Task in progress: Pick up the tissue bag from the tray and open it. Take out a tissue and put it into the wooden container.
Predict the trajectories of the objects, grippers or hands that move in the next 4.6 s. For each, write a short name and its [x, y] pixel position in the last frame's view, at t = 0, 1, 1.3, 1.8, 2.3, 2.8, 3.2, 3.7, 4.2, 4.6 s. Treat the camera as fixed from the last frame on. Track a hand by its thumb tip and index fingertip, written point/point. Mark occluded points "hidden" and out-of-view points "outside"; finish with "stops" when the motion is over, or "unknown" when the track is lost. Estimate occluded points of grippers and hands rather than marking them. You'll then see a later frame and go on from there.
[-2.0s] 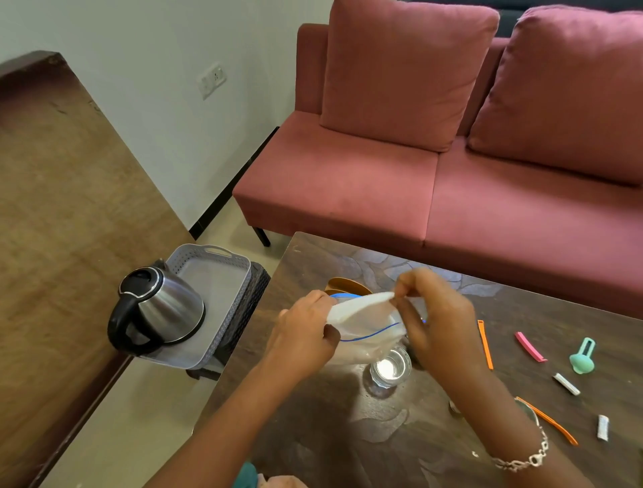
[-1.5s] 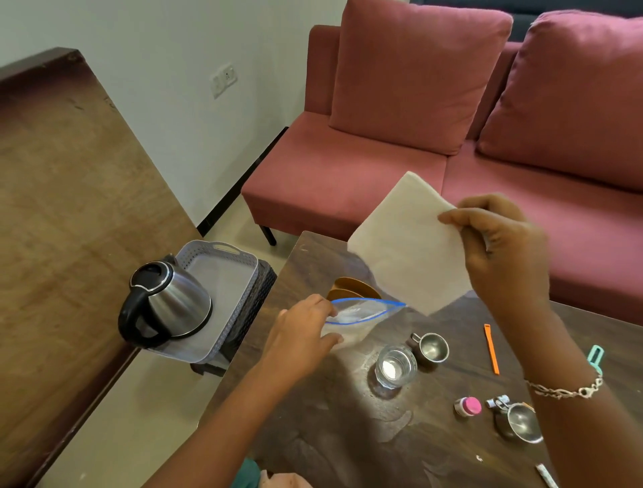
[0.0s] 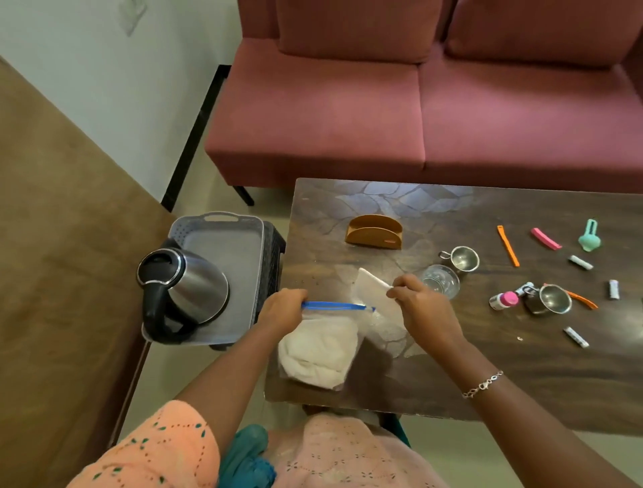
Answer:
white tissue: [380, 297] [382, 302] [379, 307] [401, 271] [419, 252] [446, 246] [519, 257] [483, 244] [419, 202] [371, 213]
left hand: [293, 305]/[298, 307] [339, 305]/[346, 293] [331, 287]/[337, 280] [329, 255]/[319, 246] [354, 257]/[357, 241] [405, 259]/[394, 225] [486, 242]/[483, 226] [448, 241]/[449, 227] [399, 276]/[377, 244] [369, 285]/[353, 256]
right hand: [400, 312]/[390, 297] [418, 284]/[411, 265] [428, 294]/[419, 261] [453, 268]/[456, 257] [469, 249]/[468, 231] [486, 213]/[476, 213] [495, 193]/[484, 192] [492, 232]/[486, 227] [438, 194]/[437, 197] [389, 209]/[386, 208]

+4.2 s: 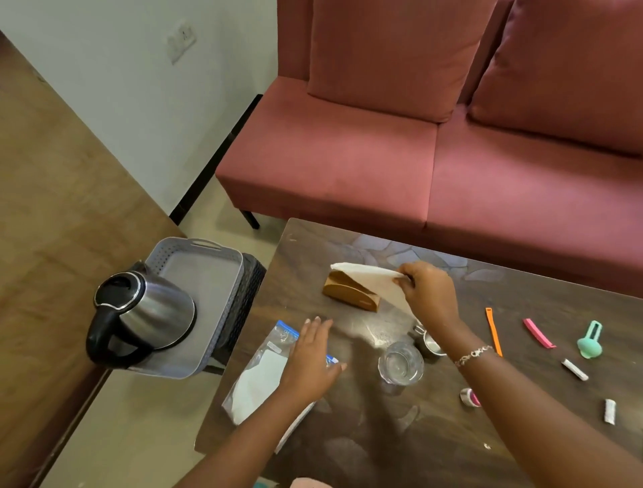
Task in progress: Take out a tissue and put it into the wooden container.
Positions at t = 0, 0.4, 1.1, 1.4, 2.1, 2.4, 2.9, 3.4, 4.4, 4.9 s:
clear zip bag of tissues with blue seal: [269, 382] [269, 382] [269, 382] [286, 385] [259, 395] [261, 393] [281, 369] stops
white tissue: [374, 282] [340, 274] [333, 278] [332, 285] [313, 331] [318, 345] [319, 345] [335, 345] stops
wooden napkin holder: [350, 292] [350, 292] [335, 288] [333, 295] [317, 341] [321, 353] [319, 355] [323, 350] stops
small steel cup: [531, 409] [531, 409] [531, 409] [531, 409] [531, 409] [531, 409] [531, 409] [531, 409] [540, 416] [545, 420]
left hand: [344, 355]/[330, 313] [322, 352]/[313, 316] [299, 367]/[290, 333] [270, 364]/[250, 346] [231, 409]/[217, 405] [230, 406]/[212, 399] [236, 391]/[211, 383] [290, 346]/[278, 319] [411, 327]/[415, 323] [425, 332]/[424, 334]
right hand: [399, 275]/[399, 277] [362, 272]/[360, 271] [349, 294]/[352, 270] [347, 299]/[348, 282] [333, 343]/[329, 324] [336, 355]/[330, 336] [330, 356]/[329, 334] [378, 346]/[385, 321] [514, 386]/[504, 377] [537, 395]/[529, 397]

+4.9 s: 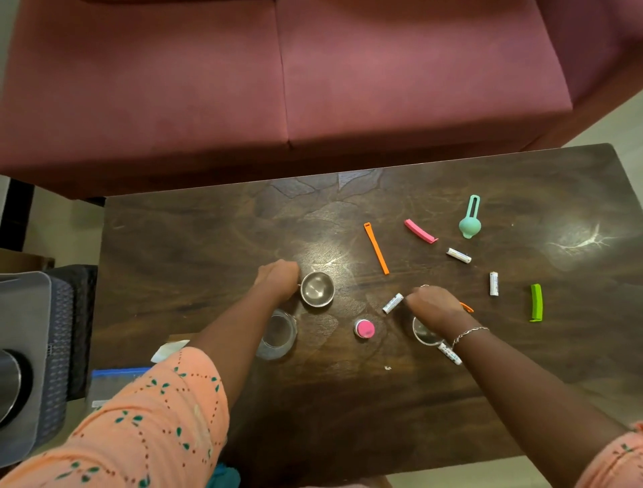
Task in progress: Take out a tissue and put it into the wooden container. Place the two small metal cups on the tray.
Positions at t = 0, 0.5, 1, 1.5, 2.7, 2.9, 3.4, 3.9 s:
small steel cup: [316, 290] [328, 277] [245, 279] outside outside outside outside outside
small steel cup: [427, 330] [445, 336] [385, 293] [54, 310] outside [2, 299] outside outside
left hand: [295, 283]/[296, 285] [306, 292]/[304, 291] [227, 311]/[232, 317] outside outside outside outside outside
right hand: [421, 303]/[417, 305] [471, 326]/[475, 327] [387, 334]/[390, 334] [58, 355]/[44, 362] outside outside outside [62, 327]/[66, 328]

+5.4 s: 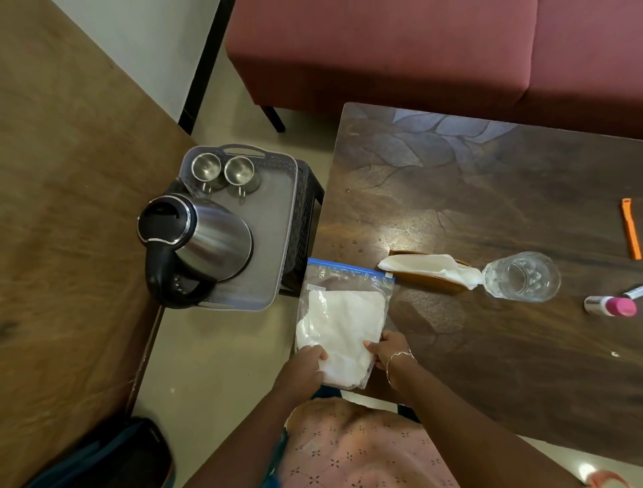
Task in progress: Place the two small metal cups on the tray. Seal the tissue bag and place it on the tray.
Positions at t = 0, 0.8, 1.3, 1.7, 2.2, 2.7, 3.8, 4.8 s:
clear zip bag of tissues with blue seal: [344, 324] [452, 268] hidden hidden hidden hidden hidden hidden
left hand: [321, 366]/[324, 353] [451, 194]/[419, 120] unknown
right hand: [363, 342]/[365, 338] [513, 294]/[519, 300] unknown

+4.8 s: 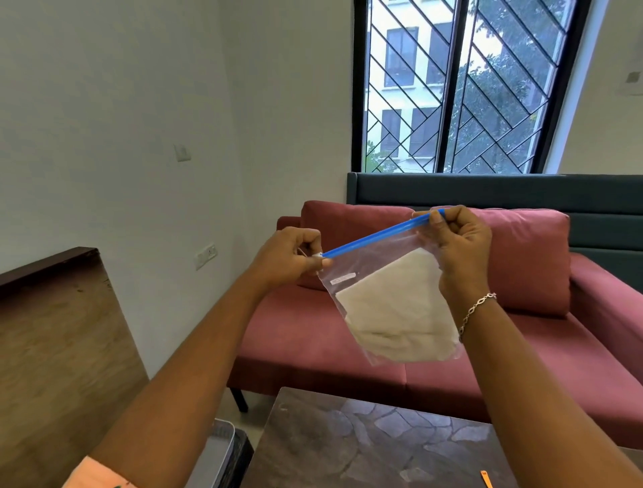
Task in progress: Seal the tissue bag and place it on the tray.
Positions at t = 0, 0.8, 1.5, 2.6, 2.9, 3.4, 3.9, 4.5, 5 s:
clear zip bag of tissues with blue seal: [394, 294] [348, 308] [336, 307] [296, 349] [245, 369] [186, 424] [180, 438] [171, 480] outside
left hand: [329, 261]/[316, 263] [301, 272]/[288, 269] [300, 293]/[297, 273] [242, 319]/[238, 325] [194, 345]/[187, 345] [141, 400]/[147, 396] [141, 407]/[146, 405] [126, 448]/[140, 442] [134, 455]/[147, 454]
right hand: [428, 212]/[430, 218] [379, 283]/[413, 247] [380, 288]/[380, 266] [313, 345]/[314, 303] [264, 354]/[256, 350] [193, 402]/[188, 403] [187, 409]/[179, 403] [178, 448]/[174, 442] [179, 460]/[174, 444]

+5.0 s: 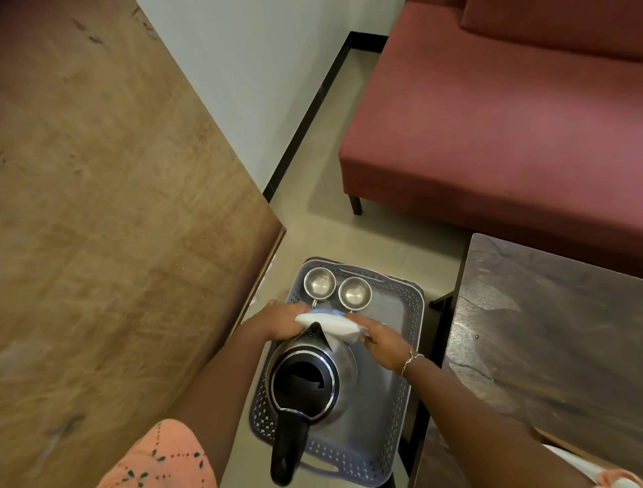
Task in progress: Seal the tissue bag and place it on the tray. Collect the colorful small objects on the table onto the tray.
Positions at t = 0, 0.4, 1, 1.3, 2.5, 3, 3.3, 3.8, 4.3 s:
clear zip bag of tissues with blue seal: [330, 325] [341, 319] [315, 309] [315, 309] [315, 309] [315, 309] [315, 309] [315, 309] hidden
left hand: [300, 322]/[310, 313] [316, 293]/[307, 301] [508, 436]/[473, 373] outside outside outside outside outside outside
right hand: [361, 335]/[344, 310] [375, 336]/[378, 292] [560, 443]/[589, 384] outside outside outside outside outside outside

